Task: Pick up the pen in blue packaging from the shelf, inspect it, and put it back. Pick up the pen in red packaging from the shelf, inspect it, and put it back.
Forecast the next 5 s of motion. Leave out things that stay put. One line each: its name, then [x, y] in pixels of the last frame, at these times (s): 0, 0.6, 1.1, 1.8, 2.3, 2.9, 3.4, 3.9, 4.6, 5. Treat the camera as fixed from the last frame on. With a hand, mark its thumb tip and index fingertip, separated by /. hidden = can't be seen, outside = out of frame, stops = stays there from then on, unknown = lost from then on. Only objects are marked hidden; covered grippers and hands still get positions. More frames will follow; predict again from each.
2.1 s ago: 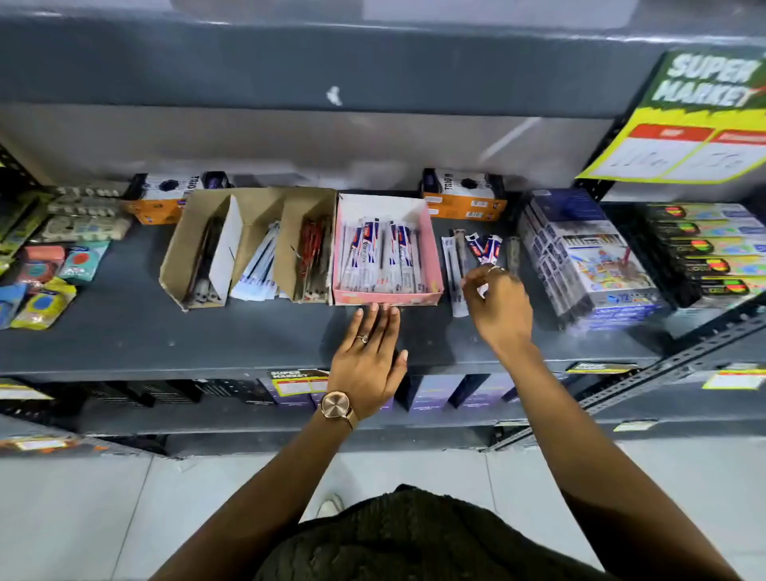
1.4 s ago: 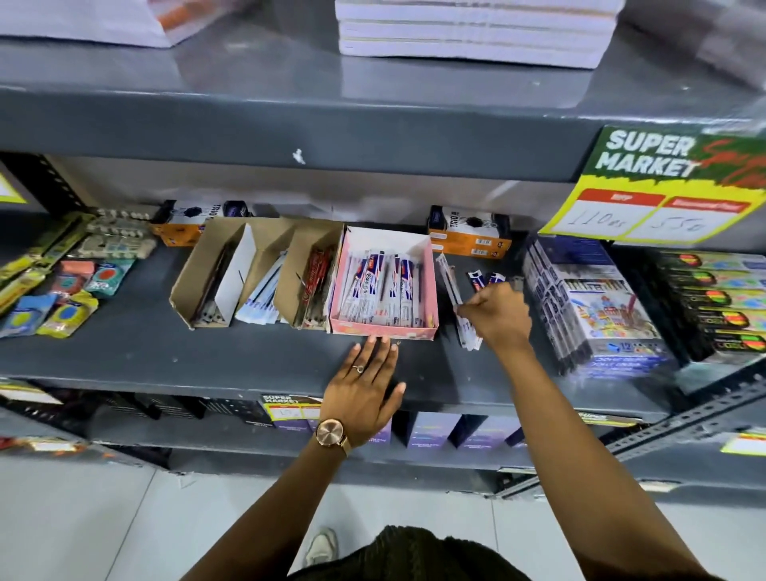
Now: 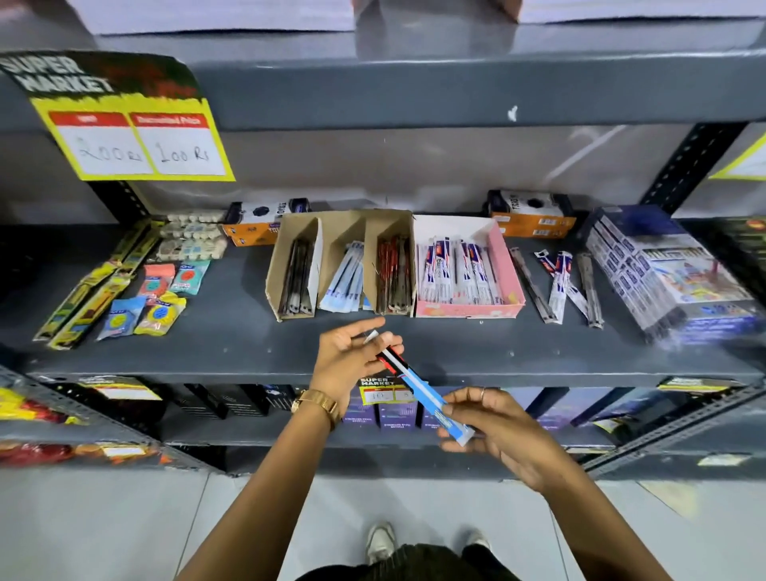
pen in blue packaging: [419, 388] [372, 287] [340, 264] [346, 274] stops
pen in red packaging: [531, 285] [531, 285] [531, 285] [531, 285] [531, 285] [537, 280] [554, 267] [494, 336] [455, 355] [437, 306]
left hand: [389, 337]/[387, 322] [319, 339]/[313, 338] [313, 343]/[313, 331] [313, 344]/[309, 329] [471, 361]/[461, 337] [505, 354]/[486, 337] [513, 318]/[511, 317] [483, 278]/[483, 277] [433, 302]/[437, 298] [374, 307]/[376, 308]
right hand: [444, 413]/[440, 410] [395, 296]/[396, 290] [356, 287]/[357, 283] [330, 282]/[341, 269] [526, 283]/[523, 286] [539, 298]/[562, 289] [562, 289]/[567, 290] [519, 365]/[509, 360] [489, 399]/[484, 392] [485, 299]/[479, 297]

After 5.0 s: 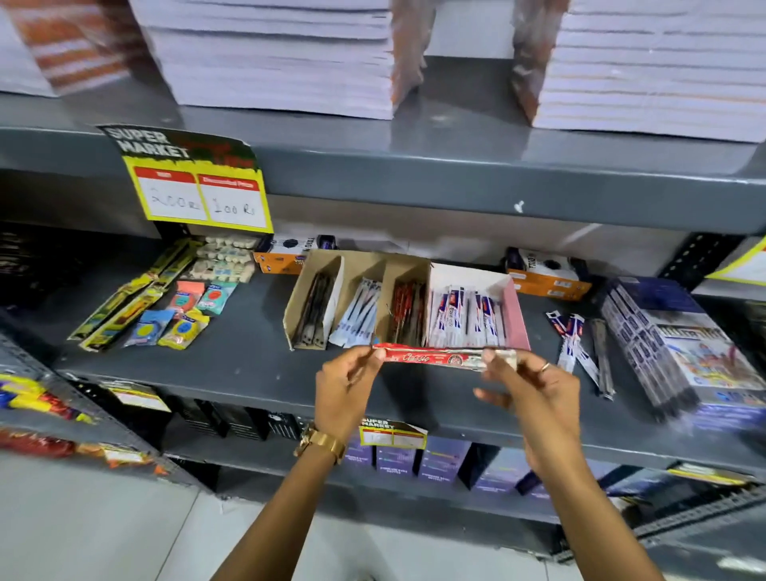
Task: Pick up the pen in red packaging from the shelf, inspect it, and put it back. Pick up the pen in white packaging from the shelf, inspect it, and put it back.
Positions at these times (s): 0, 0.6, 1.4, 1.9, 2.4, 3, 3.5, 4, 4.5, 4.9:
pen in red packaging: [443, 357] [402, 316] stops
pen in white packaging: [570, 345] [570, 345] [570, 345] [570, 345] [568, 349] [559, 346] [510, 428] [494, 420] [506, 325] [463, 321]
left hand: [382, 351]/[385, 352] [364, 386]/[366, 391] [369, 388]/[367, 368] [493, 415]/[483, 393] [522, 414]/[513, 392] [525, 397]/[519, 389] [502, 353]/[510, 356] [466, 356]/[480, 360] [439, 380]/[429, 367] [430, 381]/[419, 382]
right hand: [489, 358]/[484, 355] [404, 322]/[402, 316] [410, 333]/[409, 315] [558, 362]/[555, 361] [561, 369]/[601, 358] [571, 372]/[589, 368] [540, 471]/[538, 461] [544, 454]/[533, 444] [527, 331]/[521, 321] [484, 340]/[473, 337]

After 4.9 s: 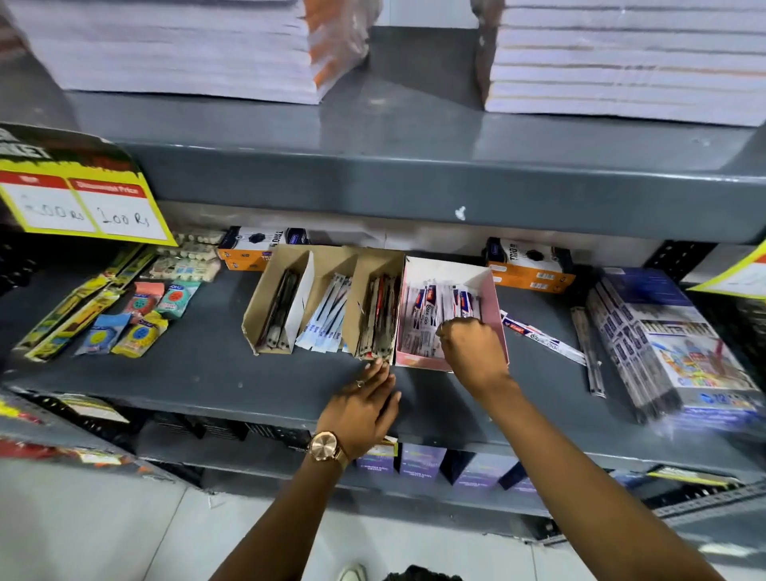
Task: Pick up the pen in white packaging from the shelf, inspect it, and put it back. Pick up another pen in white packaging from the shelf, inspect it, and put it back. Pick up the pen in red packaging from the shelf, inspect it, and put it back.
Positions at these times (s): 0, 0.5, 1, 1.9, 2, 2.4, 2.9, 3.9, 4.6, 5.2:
pen in white packaging: [545, 339] [545, 339] [539, 337] [562, 320] [555, 336] [494, 400] [458, 452] [451, 320] [457, 320] [457, 320]
pen in red packaging: [588, 351] [588, 351] [588, 351] [588, 351] [588, 351] [588, 351] [588, 351] [588, 351] [558, 386] [548, 381]
left hand: [398, 388]/[390, 386] [394, 392]/[389, 383] [482, 429]/[463, 398] [474, 381]/[475, 378] [470, 367]/[474, 365] [448, 366]/[462, 367] [442, 383]/[441, 385] [411, 404]/[401, 387] [483, 429]/[475, 403] [495, 373]/[500, 371]
right hand: [457, 341]/[446, 338] [450, 327]/[450, 324] [559, 357]/[565, 346] [559, 342]/[561, 337] [552, 357]/[557, 355] [496, 422]/[501, 414] [464, 485]/[462, 469] [439, 339]/[446, 319] [539, 390]/[581, 390] [548, 387]/[544, 385]

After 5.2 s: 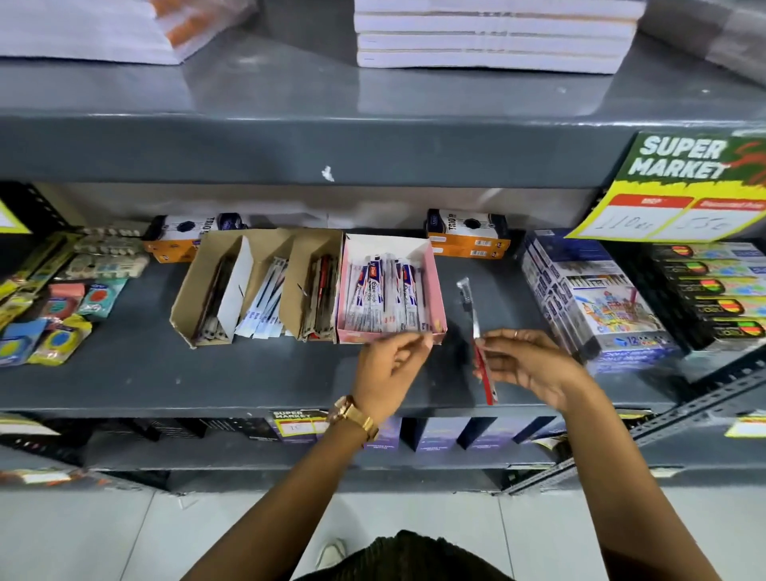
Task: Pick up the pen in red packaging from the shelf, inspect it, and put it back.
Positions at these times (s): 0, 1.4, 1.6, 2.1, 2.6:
pen in red packaging: [478, 341] [395, 401] [383, 396] [267, 309] [266, 295]
left hand: [428, 339]/[433, 337] [387, 359]/[375, 340] [371, 353]/[363, 337] [273, 350]/[266, 334] [269, 375]/[272, 359]
right hand: [478, 347]/[474, 346] [411, 445]/[406, 428] [405, 438]/[401, 421] [341, 321]/[341, 312] [313, 319]/[304, 313]

